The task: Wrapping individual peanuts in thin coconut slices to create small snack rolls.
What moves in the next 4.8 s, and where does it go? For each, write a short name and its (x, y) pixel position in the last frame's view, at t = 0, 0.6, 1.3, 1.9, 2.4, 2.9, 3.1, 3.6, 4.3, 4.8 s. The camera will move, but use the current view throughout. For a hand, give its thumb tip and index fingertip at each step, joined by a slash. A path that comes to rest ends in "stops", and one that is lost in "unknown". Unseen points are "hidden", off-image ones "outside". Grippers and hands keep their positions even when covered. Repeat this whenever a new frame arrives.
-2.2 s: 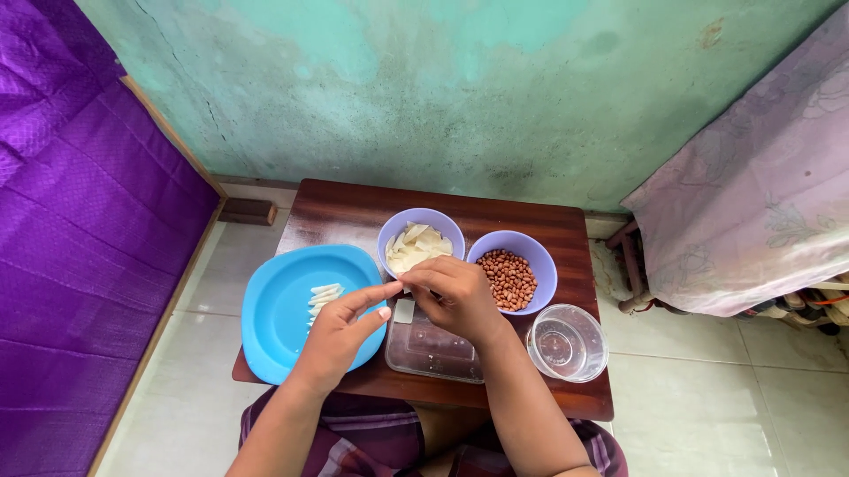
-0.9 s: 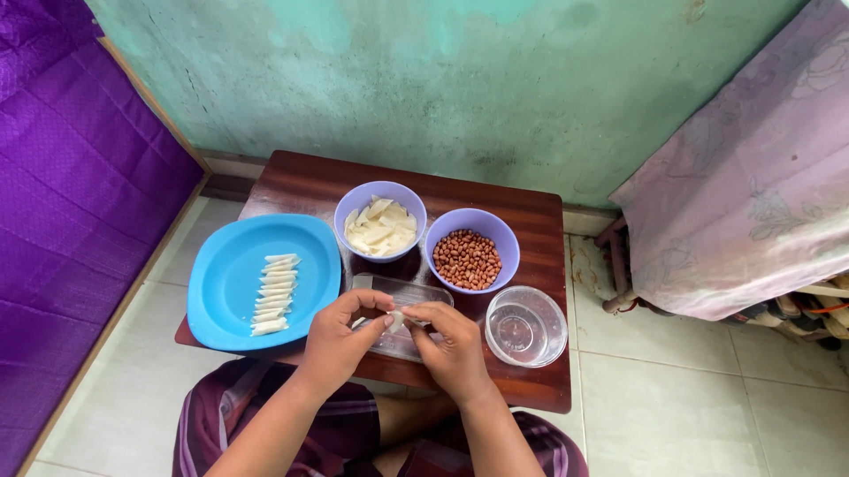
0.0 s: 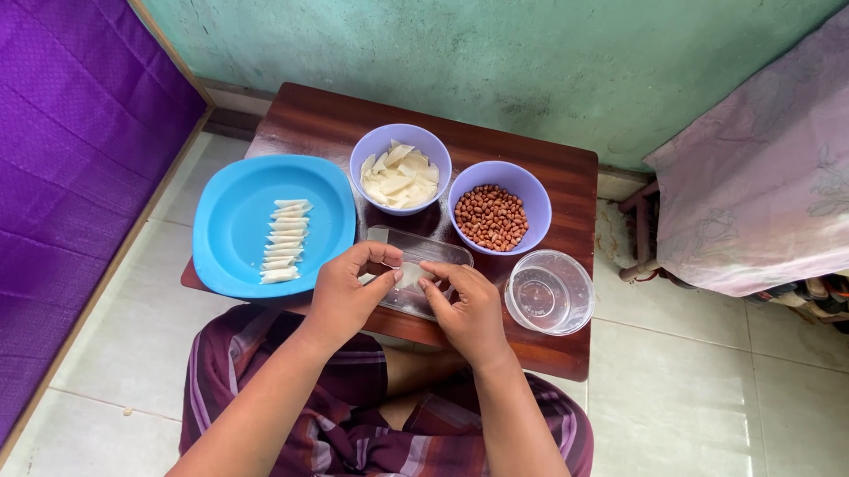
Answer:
thin white coconut slice: (409, 276) (410, 276) (412, 290) (410, 278) (383, 237) (384, 235) (394, 242) (411, 268) stops
left hand: (398, 277)/(399, 256) (397, 278)/(397, 255) (399, 298)/(407, 281) (381, 282)/(398, 267) (372, 248)/(384, 217) (376, 239)/(385, 218) (384, 248)/(395, 228) (376, 274)/(392, 248) (373, 271)/(391, 255) (388, 271)/(395, 244)
right hand: (421, 280)/(420, 268) (421, 282)/(422, 266) (427, 281)/(433, 262) (429, 280)/(420, 276) (404, 251)/(410, 196) (400, 249)/(398, 209) (393, 256)/(392, 215) (406, 265)/(400, 260) (423, 285)/(425, 283) (407, 280)/(411, 245)

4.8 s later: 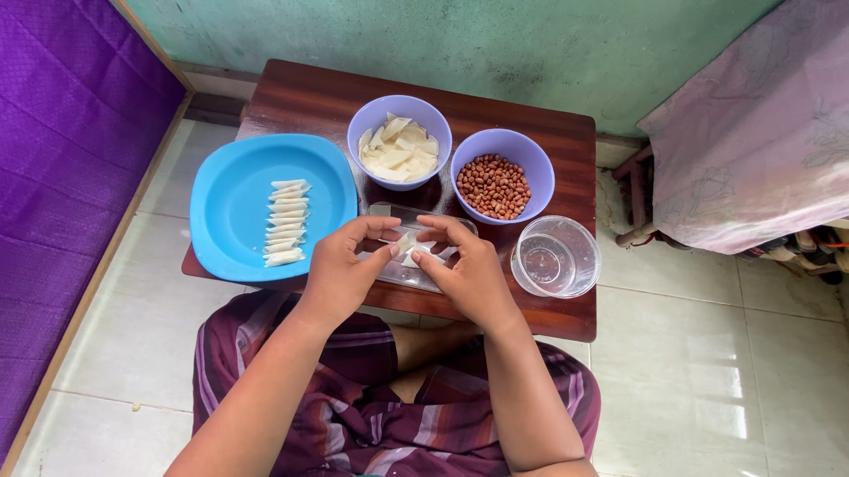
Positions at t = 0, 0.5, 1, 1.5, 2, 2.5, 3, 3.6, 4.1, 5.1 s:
thin white coconut slice: hidden hidden hidden hidden hidden (398, 257) (404, 263) (405, 265) (401, 188) hidden
left hand: (395, 251)/(399, 223) (401, 251)/(401, 228) (407, 262)/(404, 231) (395, 244)/(395, 224) (394, 243)/(397, 227) (389, 248)/(407, 234) (399, 260)/(403, 253) (395, 262)/(405, 255) (389, 185)/(394, 180) (410, 258)/(423, 222)
right hand: (414, 258)/(417, 223) (416, 254)/(416, 243) (417, 258)/(420, 248) (423, 260)/(416, 257) (423, 256)/(423, 241) (429, 264)/(418, 241) (429, 252)/(422, 238) (430, 253)/(417, 236) (428, 243)/(419, 234) (442, 261)/(425, 239)

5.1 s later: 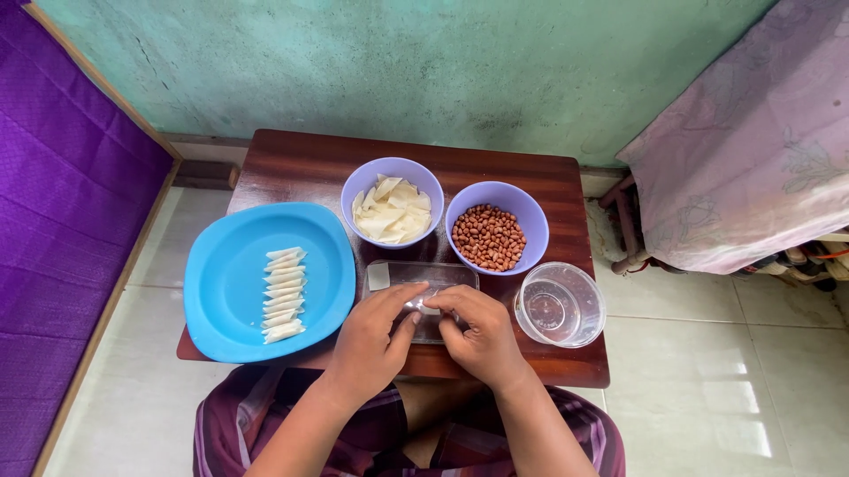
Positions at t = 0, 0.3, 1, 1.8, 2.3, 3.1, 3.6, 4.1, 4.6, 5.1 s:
thin white coconut slice: (424, 305) (431, 315) (425, 307) (430, 306) (428, 305) (427, 310) (426, 314) (426, 319) stops
left hand: (414, 323)/(424, 286) (417, 321)/(430, 301) (428, 331)/(429, 304) (420, 325)/(431, 317) (421, 326)/(428, 301) (418, 332)/(433, 311) (417, 329)/(431, 314) (427, 334)/(436, 324) (473, 261)/(497, 250) (480, 256)/(495, 235)
right hand: (446, 323)/(428, 304) (449, 315)/(423, 314) (440, 328)/(431, 324) (441, 311)/(437, 287) (437, 317)/(431, 294) (436, 321)/(428, 287) (436, 318)/(430, 293) (456, 313)/(450, 305) (484, 283)/(490, 274) (494, 284)/(499, 264)

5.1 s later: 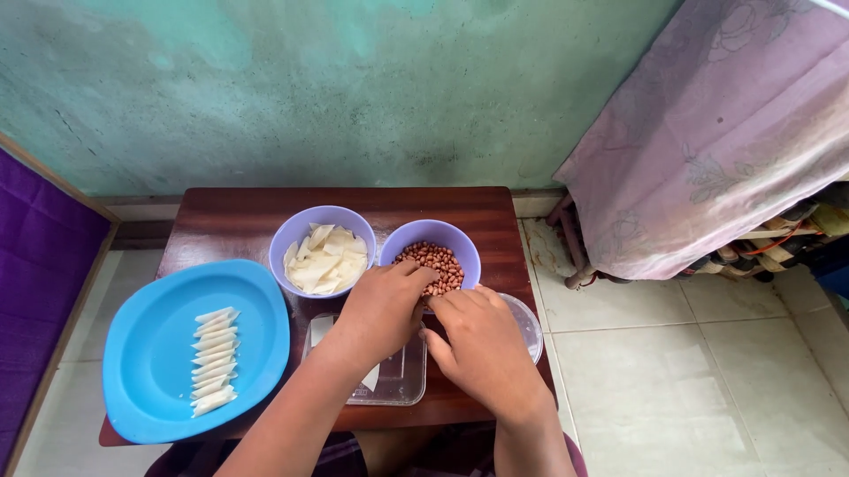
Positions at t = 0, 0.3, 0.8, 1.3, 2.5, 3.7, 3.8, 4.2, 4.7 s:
left hand: (417, 302)/(429, 281) (420, 298)/(424, 282) (422, 296)/(421, 292) (420, 286)/(418, 293) (427, 289)/(430, 297) (421, 298)/(439, 292) (418, 299)/(436, 295) (414, 300)/(426, 307) (408, 305)/(409, 317)
right hand: (428, 333)/(432, 312) (436, 328)/(439, 300) (439, 332)/(440, 302) (419, 345)/(440, 311) (425, 344)/(440, 312) (425, 322)/(432, 308) (426, 317)/(433, 309) stops

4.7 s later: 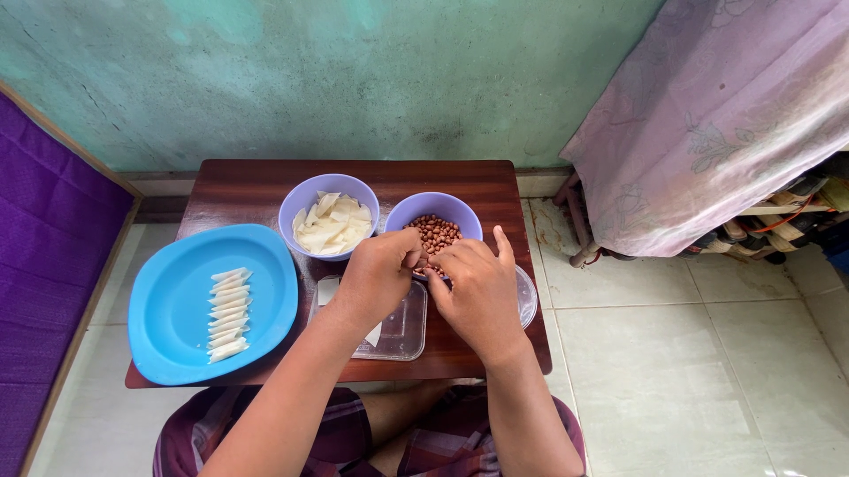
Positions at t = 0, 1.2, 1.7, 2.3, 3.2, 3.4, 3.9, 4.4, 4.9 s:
thin white coconut slice: (374, 334) (374, 334) (380, 328) (388, 322) (385, 308) stops
reddish-brown peanut: hidden (429, 257) (418, 278) hidden hidden hidden hidden hidden hidden
left hand: (406, 262)/(407, 271) (427, 260)/(423, 258) (421, 279)/(410, 271) (373, 345)/(369, 333) (376, 338)/(369, 322) (377, 338)/(369, 320) stops
right hand: (428, 272)/(431, 264) (436, 262)/(435, 248) (419, 281)/(419, 275) (397, 329)/(390, 324) (375, 327)/(376, 323) stops

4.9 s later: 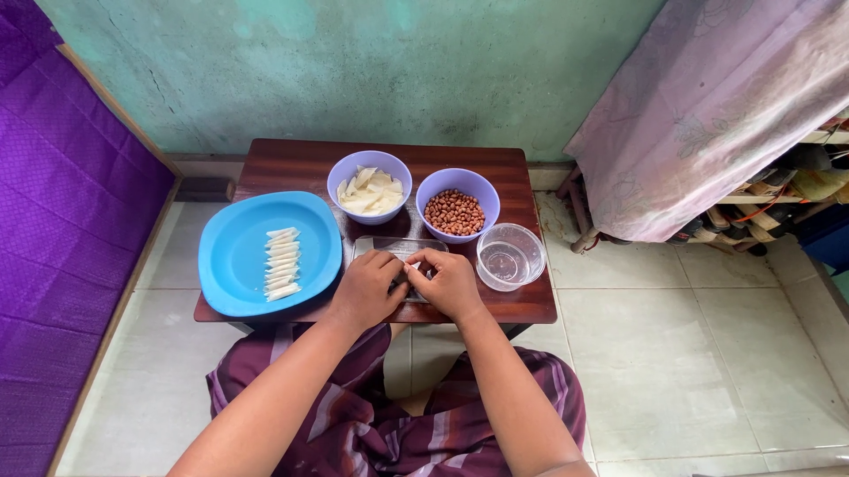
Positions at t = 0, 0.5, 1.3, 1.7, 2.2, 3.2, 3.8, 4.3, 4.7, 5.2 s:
left hand: (408, 284)/(404, 269) (403, 279)/(403, 272) (398, 274)/(400, 271) (401, 272)/(401, 268) (392, 269)/(404, 262) (386, 262)/(402, 257) (397, 271)/(403, 265) stops

